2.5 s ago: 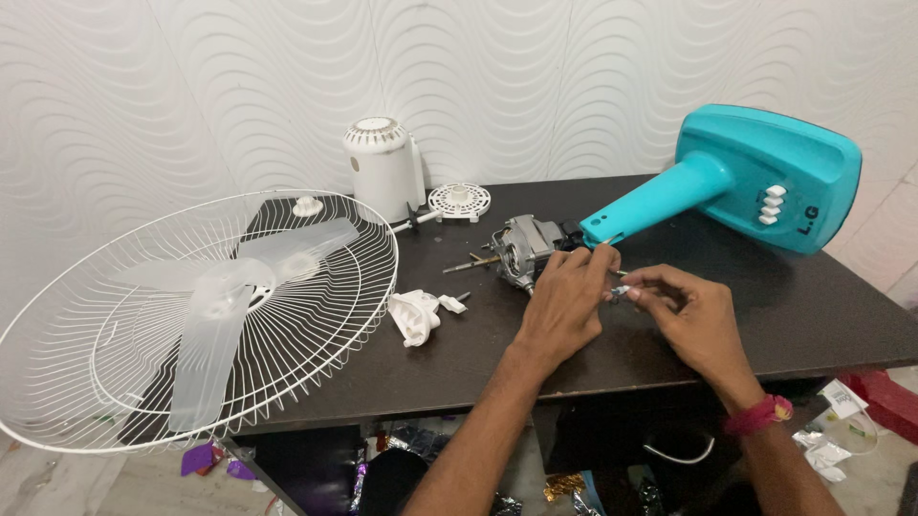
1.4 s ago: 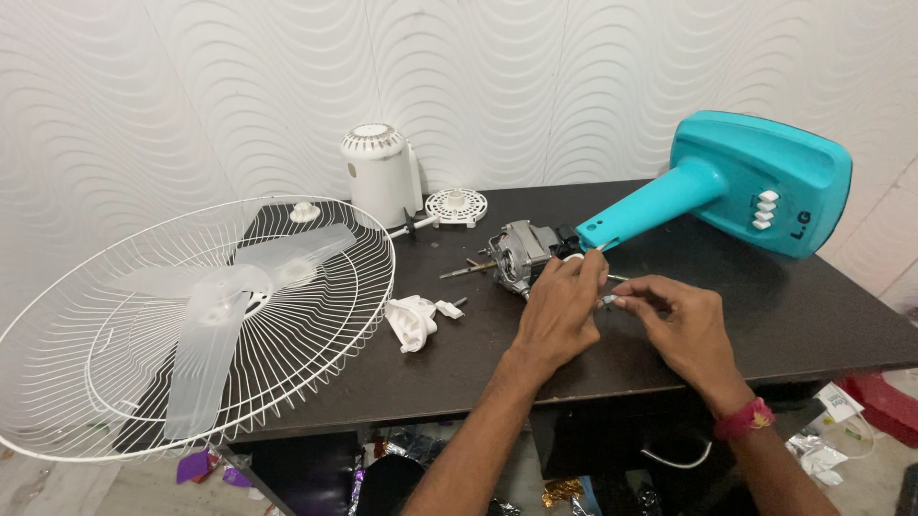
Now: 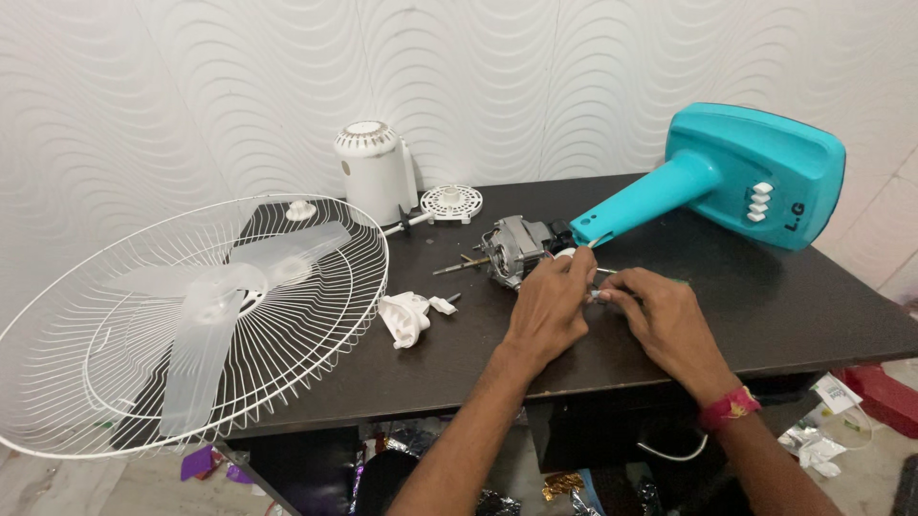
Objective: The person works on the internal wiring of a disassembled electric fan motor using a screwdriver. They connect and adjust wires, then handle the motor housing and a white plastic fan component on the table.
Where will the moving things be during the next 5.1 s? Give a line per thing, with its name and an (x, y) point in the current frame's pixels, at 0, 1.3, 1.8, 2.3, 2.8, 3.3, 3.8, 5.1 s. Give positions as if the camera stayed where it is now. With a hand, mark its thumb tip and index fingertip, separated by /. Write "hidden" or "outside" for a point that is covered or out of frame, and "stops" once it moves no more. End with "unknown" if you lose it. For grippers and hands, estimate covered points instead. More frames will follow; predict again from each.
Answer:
grey metal fan motor: (515, 248) (515, 248) (511, 241) (521, 243) (524, 244) (524, 242) (523, 244) (533, 251)
green screwdriver: (610, 271) (610, 271) (610, 271) (610, 271) (639, 277) (636, 279) (628, 276) (628, 276)
left hand: (584, 293)/(585, 272) (581, 320)/(594, 300) (571, 276)/(574, 280) (528, 249)/(510, 231) (547, 257)/(501, 223) (536, 249)/(500, 222) (535, 247)/(505, 228) (557, 266)/(508, 226)
right hand: (606, 295)/(609, 288) (648, 259)/(620, 272) (639, 265)/(618, 275) (590, 323)/(589, 287) (643, 286)/(640, 282) (644, 285)/(646, 269) (622, 295)/(618, 268) (630, 297)/(633, 256)

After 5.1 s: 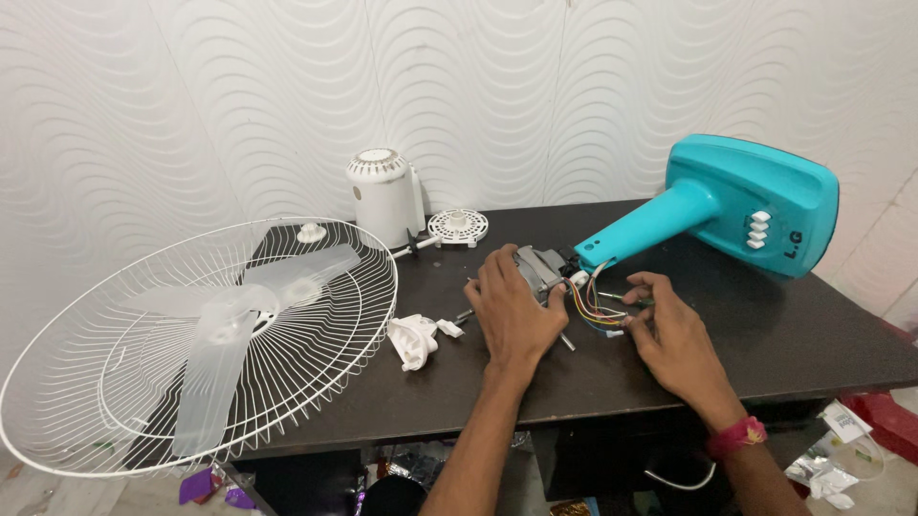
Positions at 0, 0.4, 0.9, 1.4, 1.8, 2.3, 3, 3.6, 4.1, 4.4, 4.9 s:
grey metal fan motor: (536, 272) (558, 277) (558, 277) (557, 280) (551, 280) (554, 279) (552, 278) (550, 279) (550, 277) stops
bundle of coloured wires: (592, 312) (616, 317) (612, 323) (610, 326) (608, 321) (611, 319) (606, 319) (606, 318) (606, 318) (602, 318) (596, 306)
left hand: (560, 288)/(512, 248) (584, 297)/(540, 260) (567, 297)/(540, 253) (567, 306)/(536, 266) (567, 299)/(532, 263) (567, 298)/(533, 262) (567, 296)/(532, 260) (565, 295)/(529, 262) (566, 297)/(535, 247) (565, 301)/(543, 252) (560, 292)/(530, 248)
right hand: (631, 318)/(634, 278) (656, 304)/(662, 282) (655, 307)/(651, 298) (648, 322)/(626, 312) (650, 326)/(623, 304) (649, 316)/(627, 277) (648, 334)/(623, 306) (645, 329)/(613, 273) (644, 318)/(654, 277) (648, 318)/(652, 304) (632, 308)/(634, 297)

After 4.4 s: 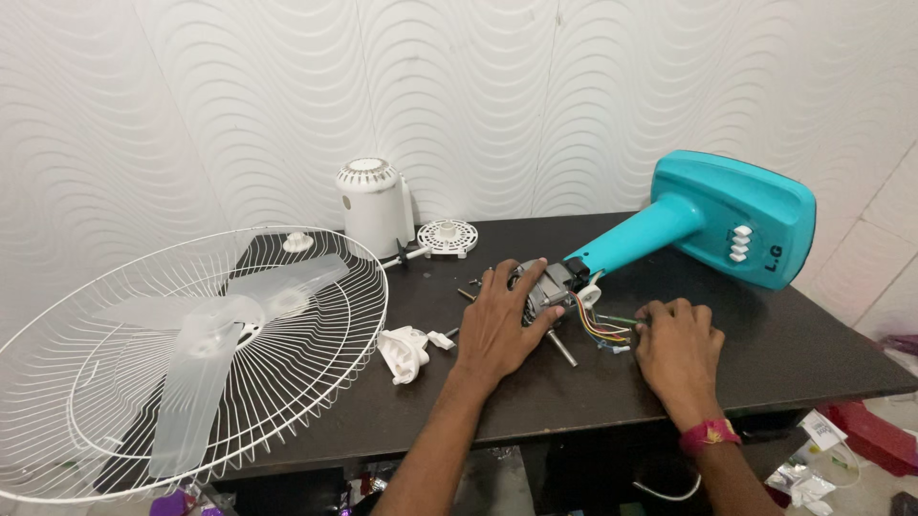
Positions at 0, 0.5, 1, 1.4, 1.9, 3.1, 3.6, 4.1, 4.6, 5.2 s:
grey metal fan motor: (545, 288) (541, 286) (539, 285) (541, 285) (542, 286) (511, 280) (507, 279) stops
green screwdriver: (625, 321) (621, 310) (620, 309) (611, 310) (612, 313) (638, 320) (642, 319) (644, 327) stops
bundle of coloured wires: (598, 330) (592, 318) (592, 318) (592, 318) (594, 319) (568, 302) (558, 295) stops
left hand: (562, 313)/(541, 263) (558, 304)/(527, 259) (558, 302)/(525, 263) (559, 301)/(528, 264) (561, 304)/(533, 261) (537, 301)/(495, 263) (527, 289)/(489, 265) (486, 275)/(465, 280) (486, 272)/(475, 275) (454, 267)/(463, 262)
right hand: (642, 330)/(646, 316) (628, 320)/(629, 310) (628, 318)/(629, 309) (623, 324)/(628, 313) (629, 328)/(624, 315) (630, 331)/(643, 316) (633, 327)/(649, 296) (629, 325)/(637, 294) (602, 325)/(600, 307) (547, 337)/(543, 296)

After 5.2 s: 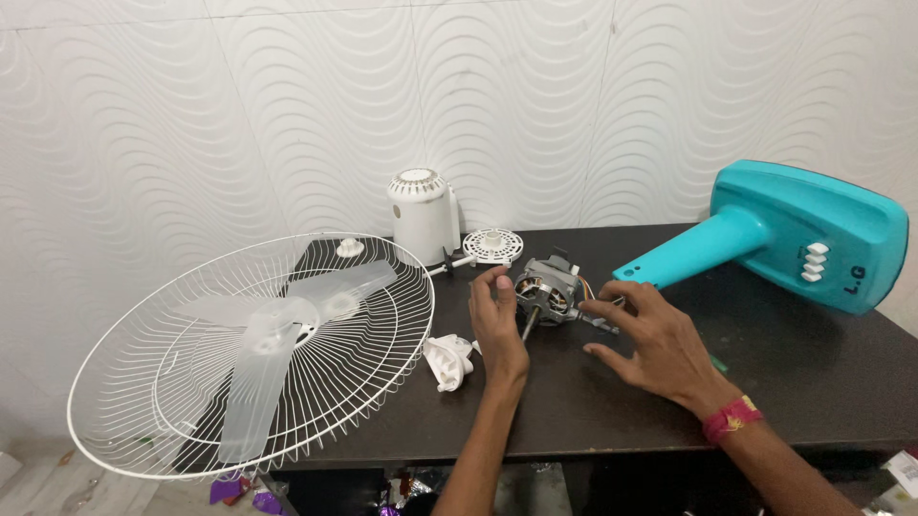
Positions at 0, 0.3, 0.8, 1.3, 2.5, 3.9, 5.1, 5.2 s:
bundle of coloured wires: (590, 294) (601, 296) (616, 295) (614, 304) (618, 306) (645, 299) (613, 308) (614, 306)
small translucent wire cap: (656, 356) (656, 356) (656, 356) (656, 356) (624, 398) hidden hidden hidden
left hand: (499, 277)/(507, 273) (494, 277)/(506, 276) (495, 277)/(507, 278) (557, 303)/(520, 276) (617, 406)/(598, 395) (622, 307)/(620, 306) (499, 253)/(493, 252) (499, 251)/(489, 245)
right hand: (592, 351)/(589, 310) (626, 326)/(626, 307) (649, 306)/(649, 289) (626, 319)/(629, 300) (657, 296)/(652, 288) (666, 300)/(658, 292) (661, 303)/(665, 298) (659, 304)/(663, 300)

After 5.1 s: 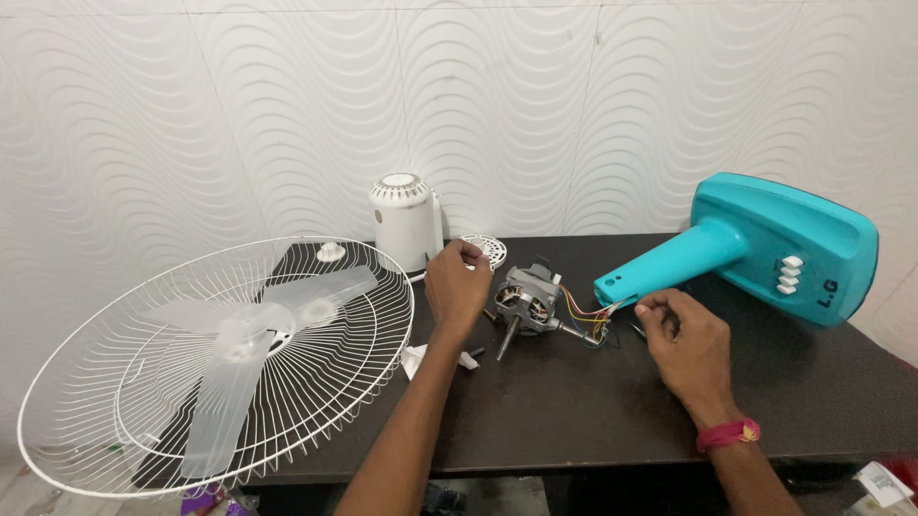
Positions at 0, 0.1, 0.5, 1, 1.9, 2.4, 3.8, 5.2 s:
grey metal fan motor: (528, 300) (528, 300) (528, 300) (528, 300) (528, 300) (535, 301) (615, 302) (625, 308)
round white slotted motor cover: (485, 252) (485, 252) (485, 252) (480, 248) (481, 255) (495, 217) (524, 237) (504, 246)
bundle of coloured wires: (591, 315) (592, 314) (594, 313) (595, 314) (579, 319) (589, 304) (669, 309) (678, 315)
small translucent wire cap: (641, 310) (639, 310) hidden hidden (698, 326) stops
left hand: (482, 258)/(476, 257) (483, 256)/(473, 250) (473, 263)/(464, 248) (486, 274)/(490, 264) (481, 273)/(489, 268) (485, 256)/(494, 228) (549, 292)/(542, 274) (546, 295)/(536, 276)
right hand: (641, 310)/(645, 306) (639, 311)/(643, 308) (635, 313)/(639, 308) (632, 315)/(636, 311) (580, 358)/(582, 318) (600, 331)/(613, 322) (685, 319)/(700, 298) (642, 340)/(664, 276)

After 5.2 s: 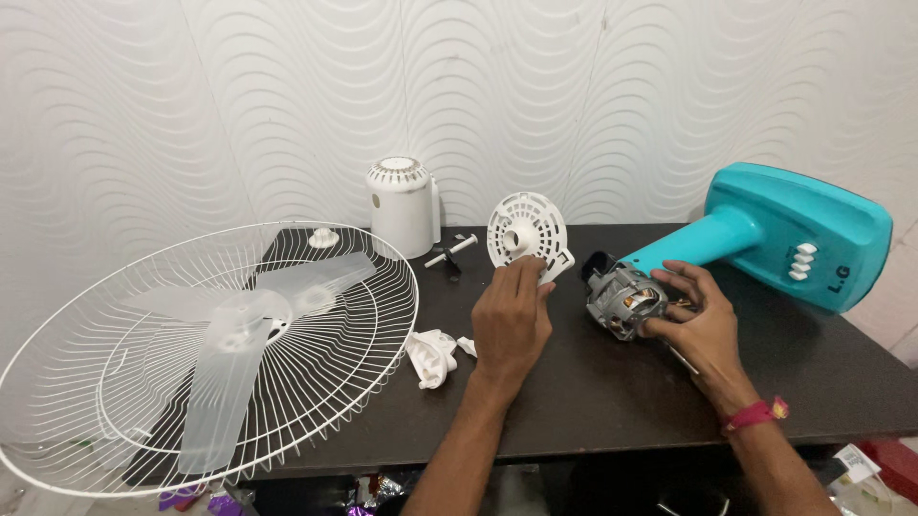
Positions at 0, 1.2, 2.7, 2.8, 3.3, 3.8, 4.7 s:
grey metal fan motor: (624, 298) (617, 286) (661, 289) (661, 289) (661, 289) (661, 289) (659, 279)
round white slotted motor cover: (526, 234) (522, 240) (476, 254) (489, 249) (513, 246) (528, 251) (544, 243)
bundle of coloured wires: (678, 305) (668, 292) (708, 290) stops
left hand: (550, 284)/(541, 264) (548, 289)/(540, 273) (499, 294)/(500, 272) (501, 300)/(506, 272) (516, 300)/(524, 277) (526, 277)/(528, 264) (581, 325)/(576, 316)
right hand: (641, 330)/(664, 266) (651, 324)/(662, 319) (579, 299)/(572, 289) (579, 303)/(568, 294) (584, 299)/(575, 296) (572, 298)/(568, 295) (624, 274)/(631, 258)

